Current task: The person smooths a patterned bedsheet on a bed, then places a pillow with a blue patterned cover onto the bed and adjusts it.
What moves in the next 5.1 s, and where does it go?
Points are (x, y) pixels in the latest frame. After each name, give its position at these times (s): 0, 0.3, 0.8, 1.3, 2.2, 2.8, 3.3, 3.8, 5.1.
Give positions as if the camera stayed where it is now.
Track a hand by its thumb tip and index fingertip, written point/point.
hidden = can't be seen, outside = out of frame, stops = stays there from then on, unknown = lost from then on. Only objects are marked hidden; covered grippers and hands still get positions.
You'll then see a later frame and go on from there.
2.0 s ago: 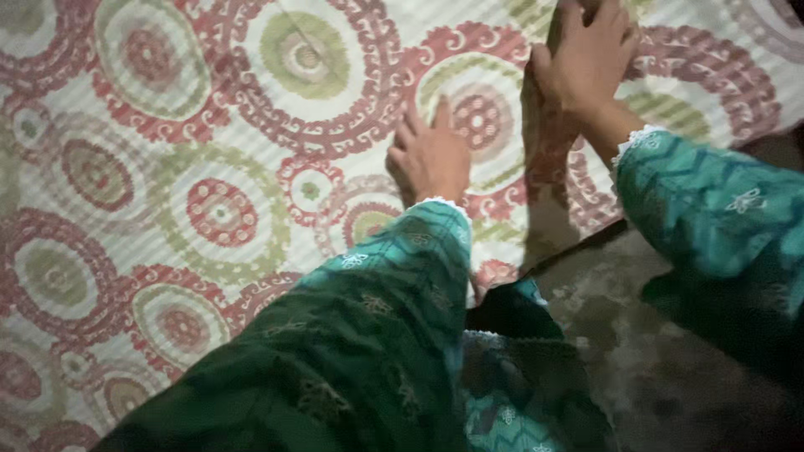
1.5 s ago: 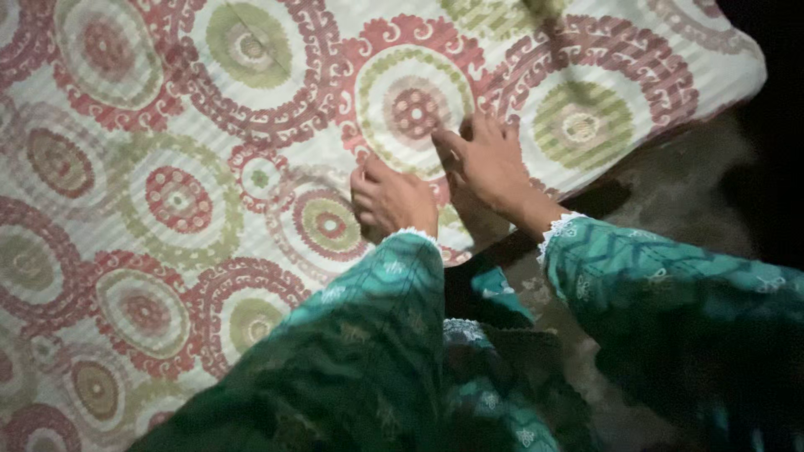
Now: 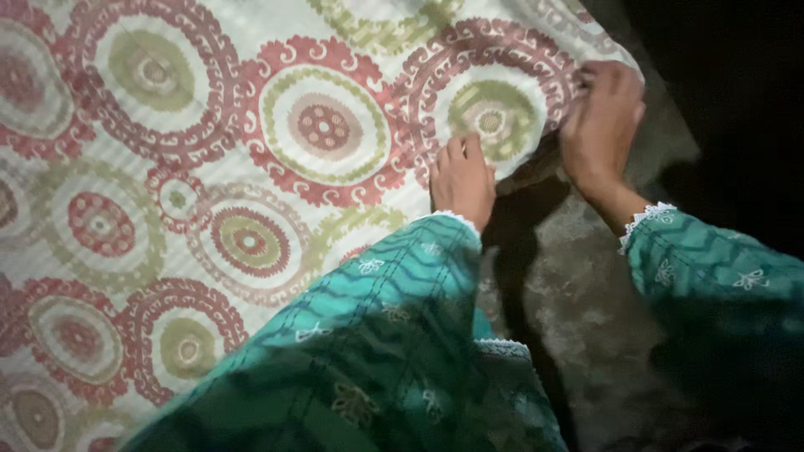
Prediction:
white bedsheet with red and green circles: (239, 163) (244, 148) (235, 119) (190, 89) (160, 80) (173, 106) (115, 181) (63, 233) (17, 246)
left hand: (490, 167)/(472, 136) (483, 150)/(478, 141) (488, 120)/(480, 106) (373, 143)/(334, 111) (258, 75)/(218, 28) (353, 168)/(358, 123) (308, 216)/(297, 173) (253, 246)/(236, 206) (160, 238)/(128, 207)
right hand: (582, 97)/(585, 79) (614, 76)/(624, 76) (595, 41)/(611, 24) (385, 164)/(390, 121) (290, 143)/(280, 113) (364, 196)/(388, 165) (312, 258)/(329, 226) (251, 322)/(259, 293) (195, 242)/(196, 201)

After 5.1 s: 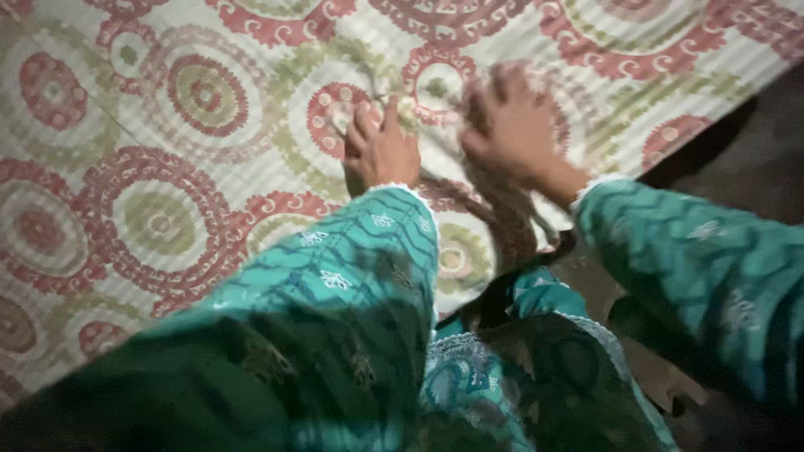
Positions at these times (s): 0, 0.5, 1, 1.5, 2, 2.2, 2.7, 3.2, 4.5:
white bedsheet with red and green circles: (276, 144) (264, 123) (252, 112) (278, 113) (272, 134) (265, 136) (280, 164) (228, 246) (196, 262)
left hand: (417, 136)/(388, 99) (388, 105)/(341, 65) (324, 117)/(289, 89) (377, 90)/(331, 62) (349, 158)/(322, 126) (340, 157)/(304, 134) (459, 215)/(452, 180) (347, 284)/(305, 268) (276, 256)/(259, 248)
right hand: (466, 133)/(476, 82) (467, 88)/(466, 29) (342, 135)/(329, 86) (461, 95)/(462, 32) (358, 210)/(356, 156) (363, 210)/(353, 165) (456, 253)/(456, 214) (383, 335)/(388, 304) (311, 288)/(307, 245)

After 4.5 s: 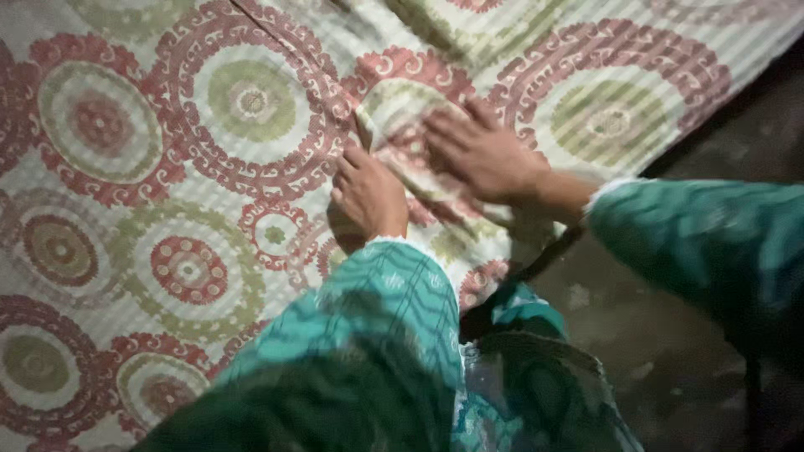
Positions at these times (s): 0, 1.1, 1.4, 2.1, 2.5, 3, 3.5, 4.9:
white bedsheet with red and green circles: (289, 157) outside outside outside outside outside outside (417, 8)
left hand: (374, 155)/(353, 148) outside outside outside outside outside (684, 2)/outside (539, 9)/(512, 6)
right hand: (434, 176)/(422, 127) outside outside outside outside outside outside (587, 47)/outside

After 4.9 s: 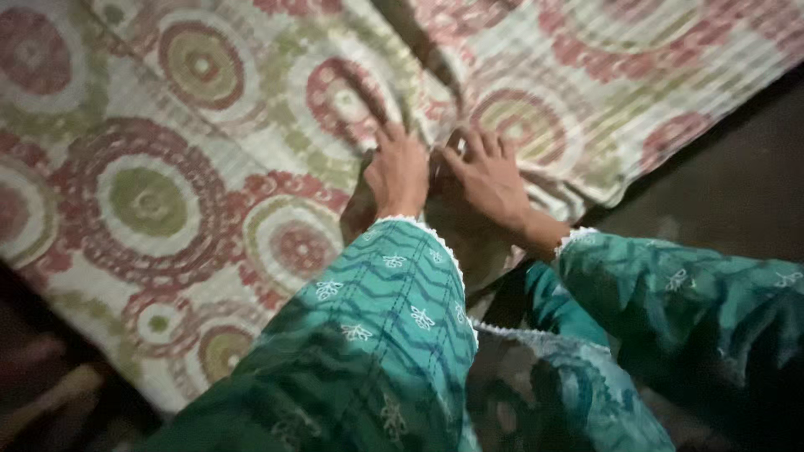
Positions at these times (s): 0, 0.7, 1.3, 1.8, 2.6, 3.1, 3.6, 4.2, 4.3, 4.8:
white bedsheet with red and green circles: (301, 138) (295, 89) (303, 12) outside outside (302, 49) (301, 95) (301, 157) (301, 167) (274, 211)
left hand: (415, 143)/(395, 135) (298, 110)/(264, 95) (343, 33)/outside outside outside (350, 116)/(327, 70) (410, 248)/(427, 224) (410, 240)/(419, 224) (408, 247)/(416, 228) (376, 260)/(373, 230)
right hand: (444, 187)/(441, 150) (377, 153)/(346, 122) (381, 37)/outside outside (383, 50)/outside (361, 177)/(373, 127) (449, 286)/(453, 253) (455, 304)/(456, 275) (457, 303)/(455, 280) (424, 301)/(437, 279)

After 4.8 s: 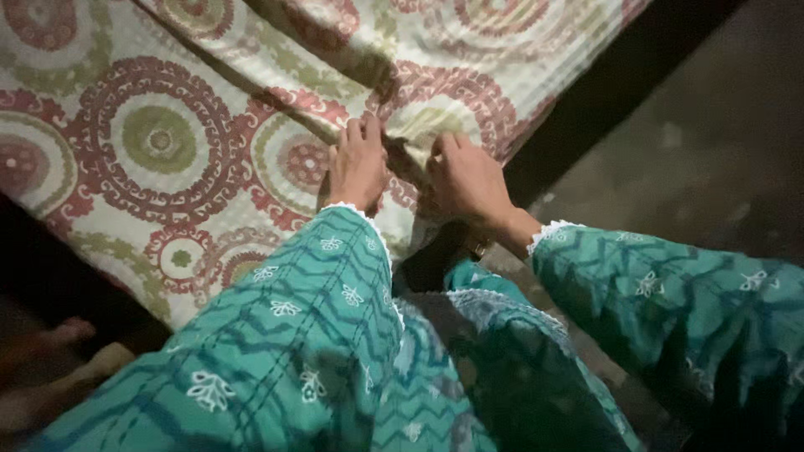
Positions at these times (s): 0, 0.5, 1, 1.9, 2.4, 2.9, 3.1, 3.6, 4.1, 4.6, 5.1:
white bedsheet with red and green circles: (276, 107) (248, 116) (224, 118) (242, 111) (242, 102) (221, 62) (215, 71) (214, 84) (218, 121) (204, 140) (202, 204)
left hand: (382, 163)/(374, 130) (345, 170)/(352, 158) (343, 172)/(353, 152) (284, 136)/(291, 110) (241, 128)/(240, 92) (195, 91)/(191, 76) (181, 94)/(183, 79) (179, 120)/(174, 98) (284, 200)/(290, 184) (286, 236)/(287, 204) (330, 265)/(330, 240)
right hand: (434, 181)/(442, 155) (389, 225)/(390, 209) (388, 228)/(390, 214) (313, 165)/(330, 137) (301, 143)/(310, 132) (232, 108)/(238, 103) (214, 115)/(200, 80) (260, 180)/(267, 170) (324, 228)/(333, 224) (314, 262)/(319, 254) (355, 296)/(357, 282)

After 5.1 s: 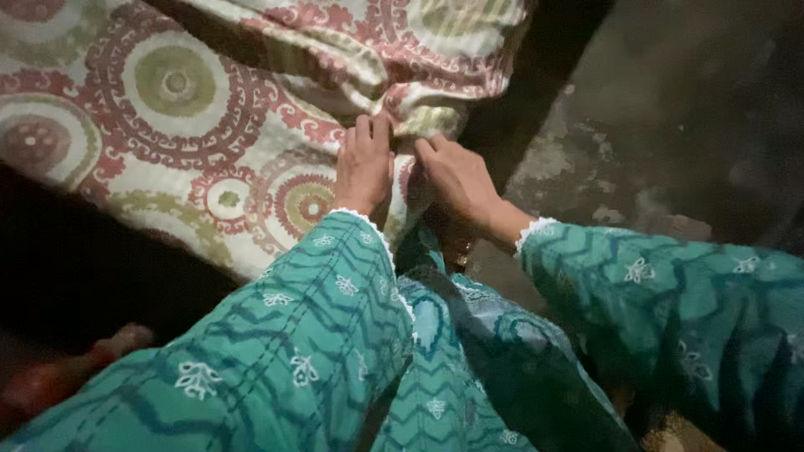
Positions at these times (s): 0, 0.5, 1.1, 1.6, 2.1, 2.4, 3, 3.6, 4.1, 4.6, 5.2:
white bedsheet with red and green circles: (251, 100) (248, 120) (165, 61) (179, 77) (166, 96) (185, 109) (182, 95) (145, 50) (179, 56) (135, 20) (141, 24)
left hand: (390, 155)/(386, 123) (384, 173)/(387, 148) (347, 229)/(348, 198) (351, 220)/(355, 216) (353, 276)/(350, 247) (346, 257)/(360, 242) (355, 256)/(356, 249) (180, 103)/(182, 85) (192, 109)/(206, 100) (133, 39)/outside (111, 78)/(117, 47)
right hand: (430, 166)/(428, 150) (404, 187)/(411, 172) (366, 235)/(370, 208) (373, 235)/(380, 217) (366, 283)/(379, 262) (366, 287)/(367, 268) (361, 285)/(372, 274) (235, 140)/(243, 129) (220, 119)/(236, 114) (146, 35)/(165, 10) (132, 91)/(145, 60)

